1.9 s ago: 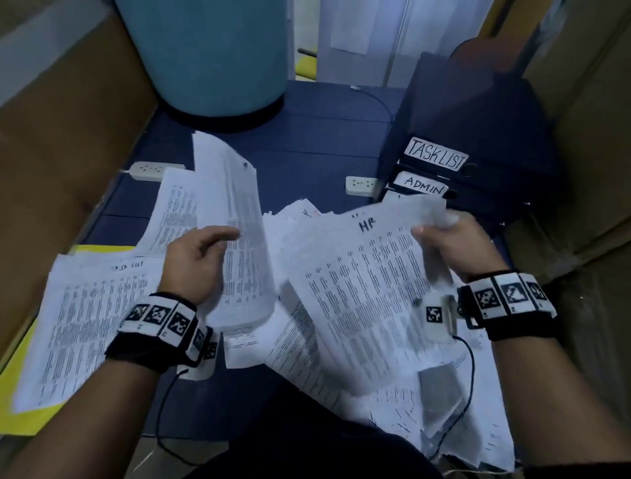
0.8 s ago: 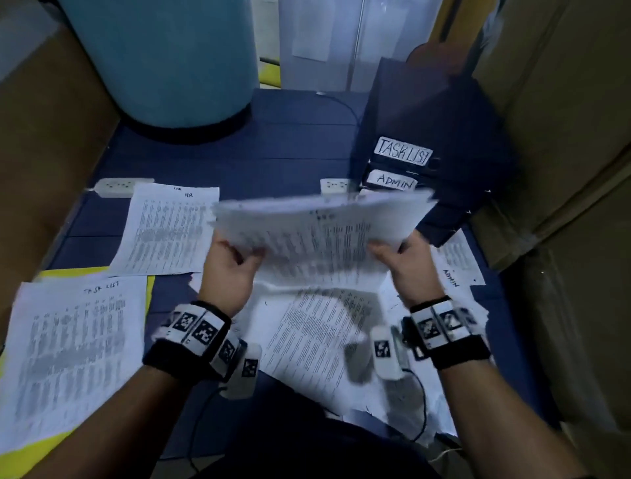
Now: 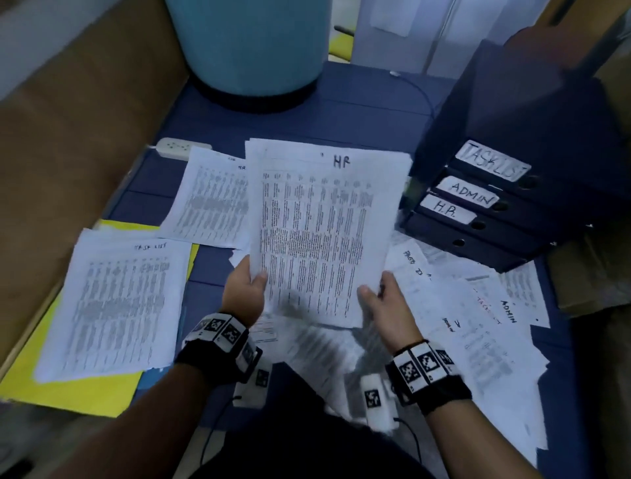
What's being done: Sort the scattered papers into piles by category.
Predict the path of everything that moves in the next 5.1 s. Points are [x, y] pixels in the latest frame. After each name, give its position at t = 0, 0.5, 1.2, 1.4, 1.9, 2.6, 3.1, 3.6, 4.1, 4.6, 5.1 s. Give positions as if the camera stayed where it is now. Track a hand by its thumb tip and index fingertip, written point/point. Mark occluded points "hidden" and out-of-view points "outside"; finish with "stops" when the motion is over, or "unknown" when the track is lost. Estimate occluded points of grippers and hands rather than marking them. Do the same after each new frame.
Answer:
stack of printed sheets marked HR: [320, 232] [234, 184] [220, 198] stops
sheet with red ADMIN heading: hidden [296, 285] [296, 285] [296, 285] [373, 334] [299, 202] [298, 177] [316, 187] stops
sheet marked PAGE 23 ADMIN: hidden [426, 292] [426, 292] [426, 292] [426, 292] [426, 292] [426, 292] [426, 292] [426, 292] [388, 323] [374, 324]
left hand: [261, 270]/[266, 261] [164, 243]/[156, 222] [185, 257]/[190, 242] [243, 263]/[248, 252] [326, 321]/[318, 290] [267, 232]/[263, 225] [235, 245]/[237, 235] [294, 262]/[300, 252] [322, 305]/[316, 276] [317, 318]/[315, 301] [306, 313]/[310, 302]
right hand: [361, 286]/[361, 276] [269, 243]/[262, 235] [266, 234]/[277, 239] [335, 271]/[344, 279] [403, 336]/[421, 330] [342, 263]/[337, 254] [329, 209]/[339, 215] [398, 277]/[408, 285] [416, 357]/[427, 373] [453, 345]/[450, 333] [449, 339]/[448, 337]

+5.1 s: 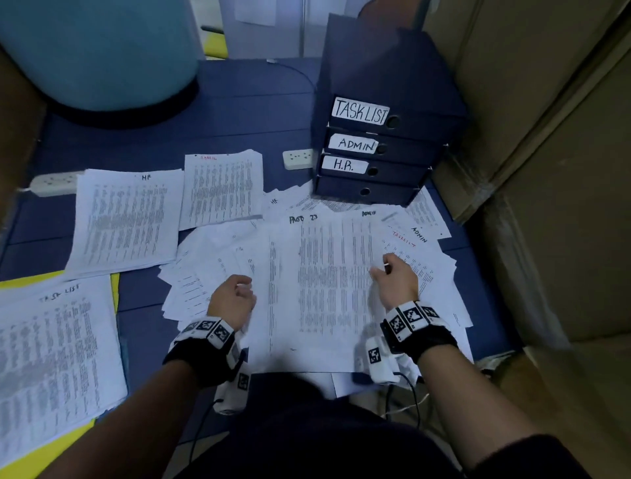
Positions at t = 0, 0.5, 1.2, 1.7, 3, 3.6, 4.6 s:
sheet marked PAGE 23 ADMIN: [317, 286] [318, 273] [220, 262] [241, 266] [266, 268] [269, 266] [261, 266]
sheet with black ADMIN heading: hidden hidden [311, 301] [319, 299] [254, 181] [265, 179] [260, 178]
left hand: [248, 295]/[250, 285] [275, 272]/[267, 251] [163, 274]/[164, 261] [181, 270]/[180, 257] [206, 248]/[212, 252] [213, 248]/[216, 253] [209, 249]/[214, 242]
right hand: [374, 268]/[373, 267] [367, 258]/[362, 251] [339, 306]/[368, 290] [363, 305]/[364, 300] [349, 307]/[361, 298] [349, 305]/[356, 302] [380, 282]/[381, 285]

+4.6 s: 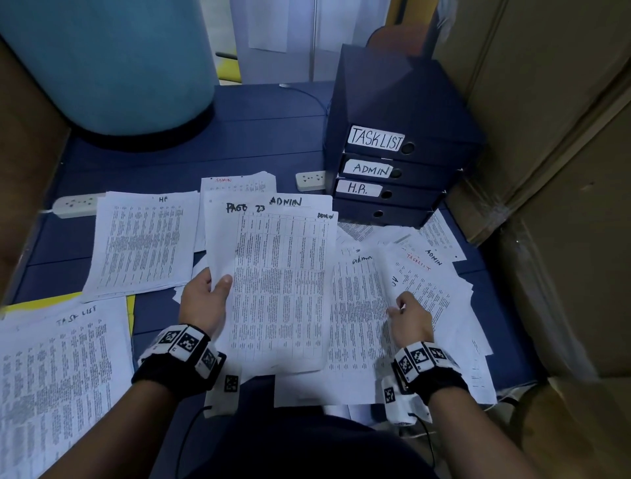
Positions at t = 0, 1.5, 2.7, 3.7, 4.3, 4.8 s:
sheet marked PAGE 23 ADMIN: [274, 288] [313, 282] [320, 276] [298, 191] hidden hidden
sheet with black ADMIN heading: [276, 202] [290, 193] [301, 189] [324, 160] [306, 132] [326, 133]
sheet with small admin heading: [355, 321] [376, 288] [401, 300] hidden hidden hidden
sheets with sideways ADMIN label: hidden hidden [454, 225] [317, 264] [328, 246] [321, 241]
left hand: [226, 274]/[231, 267] [266, 272]/[260, 251] [278, 270]/[276, 259] [285, 245]/[282, 239] [276, 233]/[275, 227] [282, 242]/[237, 172]
right hand: [396, 307]/[397, 310] [395, 270]/[394, 273] [517, 185]/[514, 179] [367, 181]/[366, 187] [385, 228]/[391, 235] [366, 240]/[365, 227]

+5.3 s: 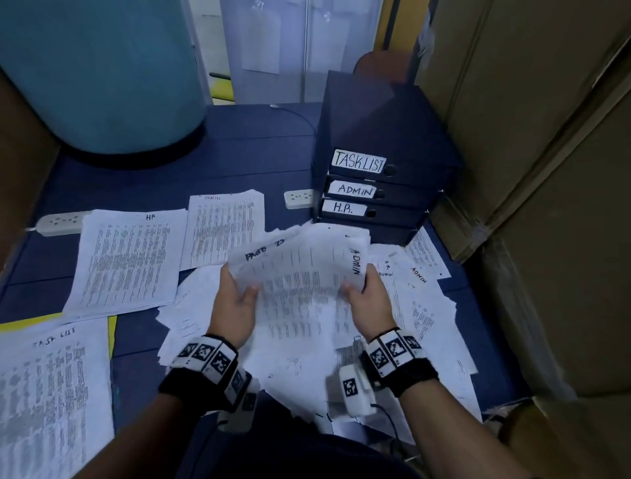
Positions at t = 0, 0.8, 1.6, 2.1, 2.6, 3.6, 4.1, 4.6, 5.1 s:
sheets with sideways ADMIN label: [301, 291] [285, 277] [287, 288] [282, 263] [246, 256] [226, 245] [224, 220] stops
sheet with small admin heading: hidden [363, 322] [377, 307] hidden hidden hidden hidden hidden hidden
left hand: [255, 282]/[242, 257] [233, 268]/[237, 258] [239, 271]/[246, 258] [227, 264]/[228, 248] [191, 268]/[179, 245] [179, 279]/[182, 270] [168, 283]/[165, 272] [181, 282]/[183, 274] [272, 302]/[279, 296]
right hand: [344, 282]/[346, 272] [355, 285]/[363, 283] [414, 298]/[412, 305] [346, 244]/[338, 252] [289, 261]/[295, 240] [272, 286]/[269, 282] [260, 244]/[264, 243] [260, 231]/[270, 232] [368, 316]/[379, 316]

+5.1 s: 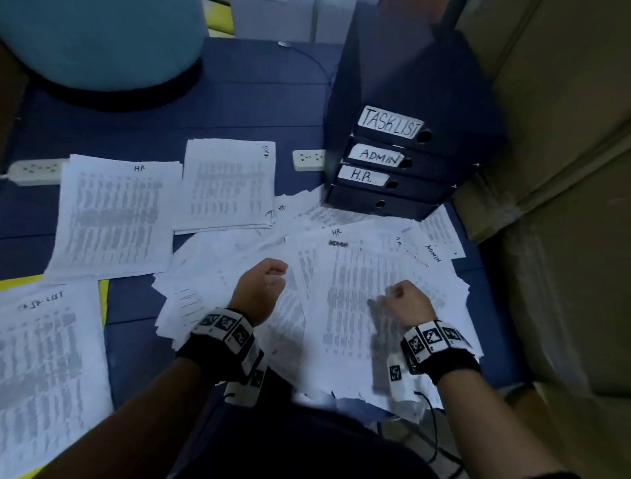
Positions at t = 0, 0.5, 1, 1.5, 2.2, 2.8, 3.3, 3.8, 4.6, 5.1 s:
sheet with bold scribbled ADMIN heading: [353, 311] [362, 309] [400, 295] [354, 280] [281, 285] [338, 275] [241, 250] [214, 177] [224, 173] [224, 173]
sheet with red ADMIN heading: hidden hidden hidden hidden [367, 314] [399, 254] hidden hidden hidden hidden
left hand: [279, 279]/[287, 272] [320, 310]/[317, 296] [334, 298]/[319, 280] [300, 281]/[286, 261] [230, 307]/[225, 294] [283, 289]/[267, 270] [199, 280]/[190, 261] [155, 261]/[155, 249] [188, 273]/[191, 264] [295, 304]/[297, 290]
right hand: [380, 296]/[391, 296] [400, 318]/[413, 308] [444, 296]/[442, 293] [422, 289]/[421, 296] [407, 308]/[415, 310] [399, 261]/[397, 260] [305, 283]/[300, 273] [273, 232]/[270, 231] [291, 224]/[295, 233] [384, 308]/[403, 298]

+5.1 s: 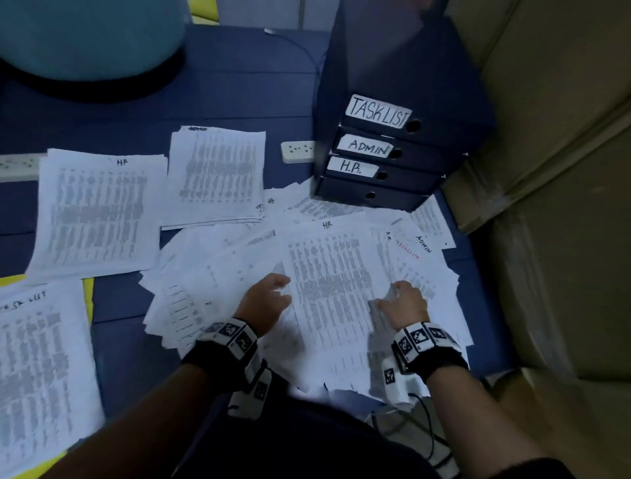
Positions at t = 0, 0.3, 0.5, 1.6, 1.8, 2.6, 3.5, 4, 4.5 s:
sheet with table marked HR: [330, 286] [336, 288] [337, 287] [275, 257] [279, 259] [293, 262] [239, 264] [262, 263] [304, 259]
sheet with sideways H.R label: hidden hidden hidden [366, 285] [370, 284] [391, 244] [134, 211] hidden hidden
printed sheet marked HR: hidden hidden hidden hidden hidden hidden [342, 283] [367, 272] hidden
left hand: [287, 297]/[288, 284] [305, 307]/[290, 282] [306, 306]/[285, 285] [220, 273]/[208, 245] [223, 275]/[223, 249] [240, 272]/[239, 254] [186, 283]/[188, 265] [212, 275]/[202, 259] [248, 264]/[249, 258]
right hand: [376, 300]/[394, 289] [372, 312]/[392, 295] [381, 308]/[377, 298] [388, 307]/[399, 296] [401, 301]/[406, 306] [405, 270]/[394, 267] [370, 292]/[396, 276] [411, 268]/[407, 270] [386, 254]/[388, 253]

